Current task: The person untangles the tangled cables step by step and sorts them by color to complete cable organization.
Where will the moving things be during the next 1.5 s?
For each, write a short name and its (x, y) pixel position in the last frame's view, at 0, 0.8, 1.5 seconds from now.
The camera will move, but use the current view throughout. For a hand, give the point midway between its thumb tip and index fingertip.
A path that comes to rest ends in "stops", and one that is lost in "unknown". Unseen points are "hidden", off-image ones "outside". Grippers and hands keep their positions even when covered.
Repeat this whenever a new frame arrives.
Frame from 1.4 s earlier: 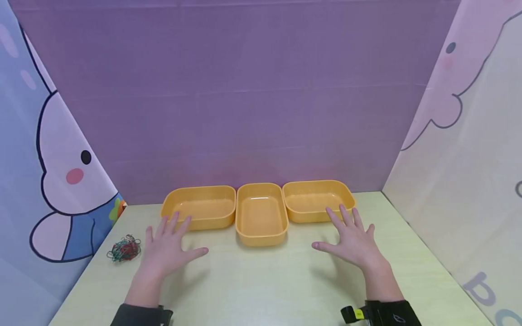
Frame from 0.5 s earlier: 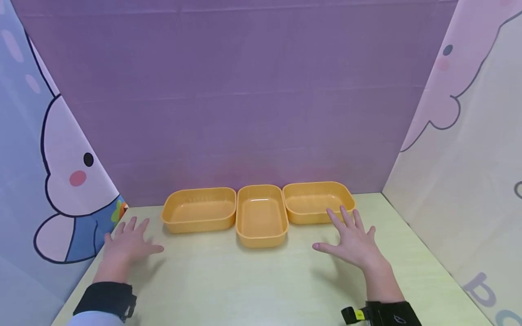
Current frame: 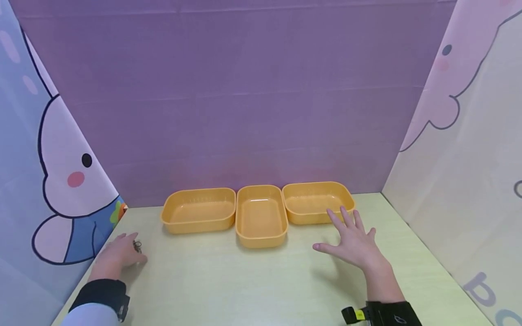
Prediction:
tangled multicolored wire bundle: (136, 246) (138, 246) (147, 226)
left hand: (147, 242) (145, 245) (158, 221)

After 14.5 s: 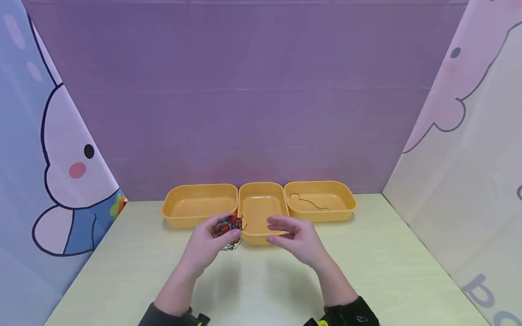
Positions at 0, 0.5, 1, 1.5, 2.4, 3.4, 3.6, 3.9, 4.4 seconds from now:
tangled multicolored wire bundle: (229, 227) (232, 228) (233, 231) (231, 231) (222, 228) (218, 228) (217, 228) (215, 227) (192, 223)
thin green wire: hidden hidden hidden (247, 238) (251, 230) (260, 224) (262, 222) (264, 220) (299, 210)
left hand: (237, 220) (238, 220) (241, 223) (239, 222) (231, 220) (229, 222) (227, 221) (225, 221) (204, 215)
right hand: (266, 225) (247, 235) (244, 239) (250, 236) (264, 228) (283, 218) (286, 217) (294, 215) (319, 206)

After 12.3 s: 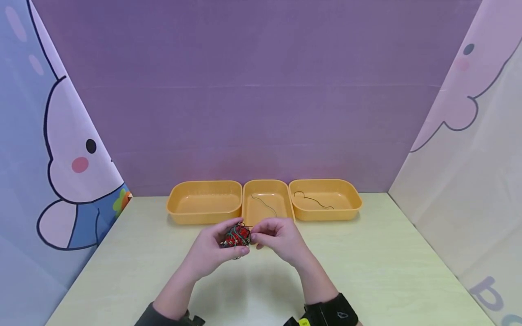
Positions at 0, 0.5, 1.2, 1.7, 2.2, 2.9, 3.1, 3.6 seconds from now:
tangled multicolored wire bundle: (237, 236) (238, 238) (237, 239) (235, 236) (228, 232) (211, 224) (207, 222) hidden
thin red wire: hidden hidden hidden hidden (255, 234) (273, 217) (279, 215) hidden
left hand: (245, 230) (246, 231) (244, 230) (242, 229) (237, 227) (219, 218) (216, 216) unknown
right hand: (250, 231) (248, 231) (252, 238) (253, 235) (258, 229) (282, 215) (287, 213) unknown

